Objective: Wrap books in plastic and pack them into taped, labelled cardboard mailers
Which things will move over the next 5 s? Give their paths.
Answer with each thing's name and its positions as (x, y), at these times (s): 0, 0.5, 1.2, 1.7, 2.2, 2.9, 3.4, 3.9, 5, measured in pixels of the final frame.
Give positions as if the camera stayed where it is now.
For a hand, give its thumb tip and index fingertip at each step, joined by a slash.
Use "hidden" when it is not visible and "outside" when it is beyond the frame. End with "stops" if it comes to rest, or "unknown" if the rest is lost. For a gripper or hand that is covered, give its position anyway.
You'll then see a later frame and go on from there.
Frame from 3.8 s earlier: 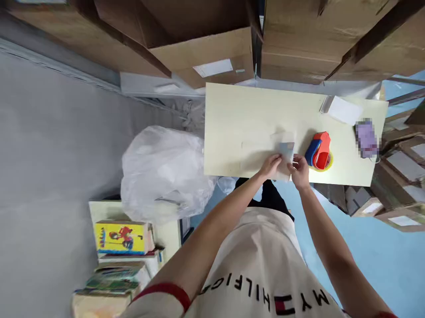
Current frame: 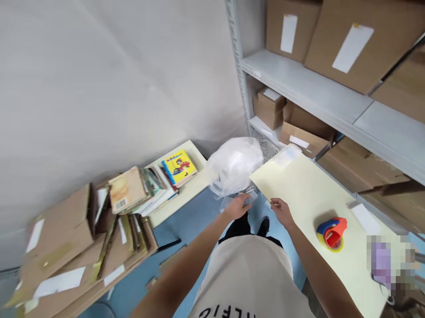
small brown cardboard mailer box: (58, 234) (58, 234) (58, 234) (55, 240) (57, 269) outside (191, 231) (285, 206) (308, 190)
right hand: (270, 204)/(269, 201) (201, 228)/(204, 222) (84, 253)/(89, 242) (89, 227)/(102, 208) (73, 254)/(85, 246) (90, 267)/(115, 236) (229, 228)/(236, 224) (319, 233)/(320, 231) (330, 215)/(335, 209)

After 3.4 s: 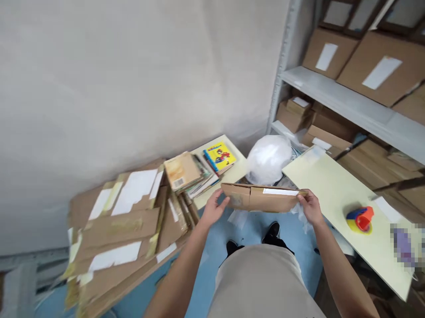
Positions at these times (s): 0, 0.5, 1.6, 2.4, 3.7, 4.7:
small brown cardboard mailer box: (260, 198) (335, 181) (344, 174) (343, 175) (344, 172) (333, 180)
left hand: (231, 198)/(227, 191) (310, 163)/(305, 159) (329, 159)/(328, 160) (334, 170)/(329, 163) (330, 161)/(335, 158) (327, 184)/(331, 178)
right hand: (296, 194)/(297, 193) (367, 200)/(364, 201) (368, 192)/(368, 190) (356, 184)/(350, 179) (356, 185)/(360, 180) (356, 204)/(363, 209)

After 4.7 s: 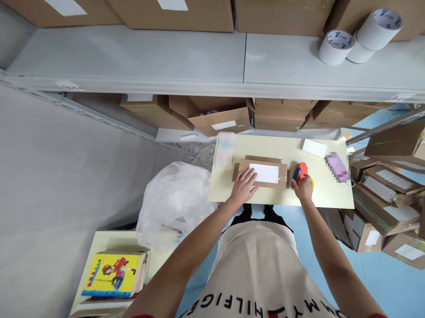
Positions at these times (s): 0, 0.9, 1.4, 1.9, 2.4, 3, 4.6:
small brown cardboard mailer box: (262, 173) (259, 178) (262, 178) (272, 179) (272, 179) (271, 178) (260, 177)
orange and blue tape dispenser: (302, 175) (274, 174) (267, 176) (264, 181) (261, 181) (302, 177) (321, 180)
left hand: (257, 188)/(258, 175) (261, 180)/(260, 172) (247, 174)/(249, 179) (246, 179)/(249, 184) (257, 193)/(253, 166) (254, 192)/(255, 164) (294, 193)/(289, 182)
right hand: (294, 178)/(302, 173) (280, 163)/(282, 170) (273, 168)/(275, 174) (270, 171)/(272, 175) (269, 171)/(271, 175) (306, 173)/(307, 176) (295, 180)/(294, 181)

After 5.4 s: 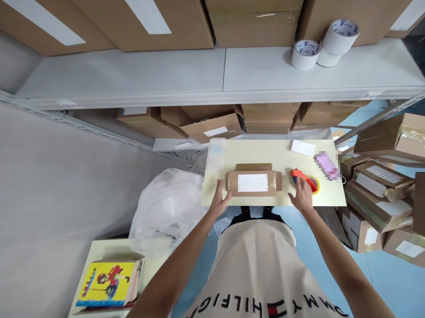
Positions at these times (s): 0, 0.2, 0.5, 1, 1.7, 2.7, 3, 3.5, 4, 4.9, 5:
small book wrapped in white plastic: (216, 155) (216, 155) (216, 155) (216, 155) (216, 155) (216, 155) (216, 155) (216, 155) (216, 155) (194, 145) (201, 142)
small brown cardboard mailer box: (252, 182) (252, 180) (255, 176) (255, 176) (255, 179) (254, 178) (257, 174) (256, 173) (255, 175) (251, 171) (251, 172)
left hand: (231, 192)/(221, 178) (232, 190)/(231, 176) (225, 175)/(230, 167) (238, 180)/(234, 170) (223, 171)/(223, 166) (246, 190)/(233, 166) (246, 190)/(233, 165) (247, 188)/(233, 166) (219, 172)/(219, 167) (185, 157)/(186, 153) (186, 155)/(188, 149)
right hand: (288, 192)/(296, 175) (268, 195)/(274, 175) (276, 171)/(279, 168) (275, 174)/(275, 169) (287, 172)/(284, 168) (275, 173)/(275, 163) (276, 153)/(278, 161) (270, 169)/(277, 158) (265, 190)/(284, 171) (260, 186)/(278, 167) (260, 185)/(277, 166)

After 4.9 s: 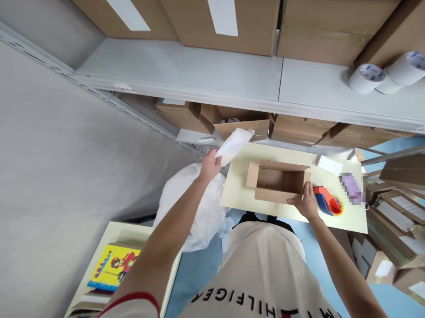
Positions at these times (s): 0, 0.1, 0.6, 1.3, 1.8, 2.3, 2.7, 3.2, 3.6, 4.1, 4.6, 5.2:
small book wrapped in white plastic: (233, 147) (247, 146) (285, 183) (281, 184) (281, 184) hidden hidden hidden hidden hidden hidden hidden
small brown cardboard mailer box: (280, 181) (279, 182) (279, 181) (280, 177) (281, 178) (279, 179) (281, 179) (281, 177) (281, 181) (282, 189) (283, 192) (279, 188)
orange and blue tape dispenser: (327, 201) (327, 201) (327, 201) (327, 201) (327, 201) (327, 201) (327, 201) (328, 198) (330, 189) (299, 187) (299, 188) (300, 191)
left hand: (220, 156)/(221, 152) (228, 156)/(230, 150) (273, 181)/(276, 177) (262, 198)/(256, 175) (260, 188)/(263, 185) (258, 180)/(255, 166) (269, 185)/(273, 173) (275, 189)/(277, 174) (274, 192)/(280, 178) (282, 197)/(283, 181) (276, 177)/(275, 180) (255, 181)/(255, 180)
right hand: (287, 198)/(306, 182) (287, 196)/(305, 180) (287, 195)/(303, 179) (308, 192)/(302, 182) (302, 196)/(296, 192) (299, 183)/(302, 165) (299, 185)/(295, 173) (320, 200)/(325, 197) (331, 194)/(330, 198) (302, 179)/(312, 189) (303, 181)/(314, 192) (302, 183)/(316, 194)

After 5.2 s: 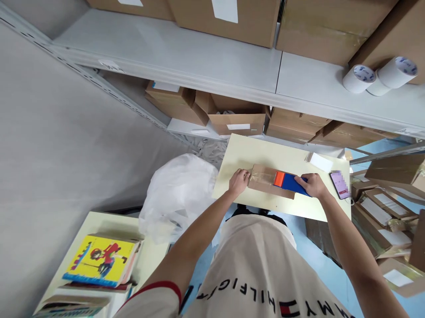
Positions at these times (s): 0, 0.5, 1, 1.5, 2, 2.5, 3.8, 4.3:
small brown cardboard mailer box: (271, 182) (271, 182) (274, 180) (271, 180) (273, 178) (275, 176) (261, 178) (258, 177)
orange and blue tape dispenser: (291, 183) (291, 182) (314, 187) (312, 187) (309, 190) (318, 187) (317, 193) (317, 193)
left hand: (248, 174)/(248, 173) (263, 193)/(253, 163) (258, 191)/(261, 164) (295, 202)/(294, 175) (292, 205)/(295, 187) (292, 193)/(291, 171) (247, 175)/(242, 172) (246, 172)/(241, 161)
right hand: (294, 176)/(306, 187) (294, 175)/(306, 187) (313, 180)/(322, 191) (312, 181)/(319, 191) (306, 184)/(311, 190) (317, 192)/(317, 192) (278, 186)/(280, 179) (281, 186)/(283, 177)

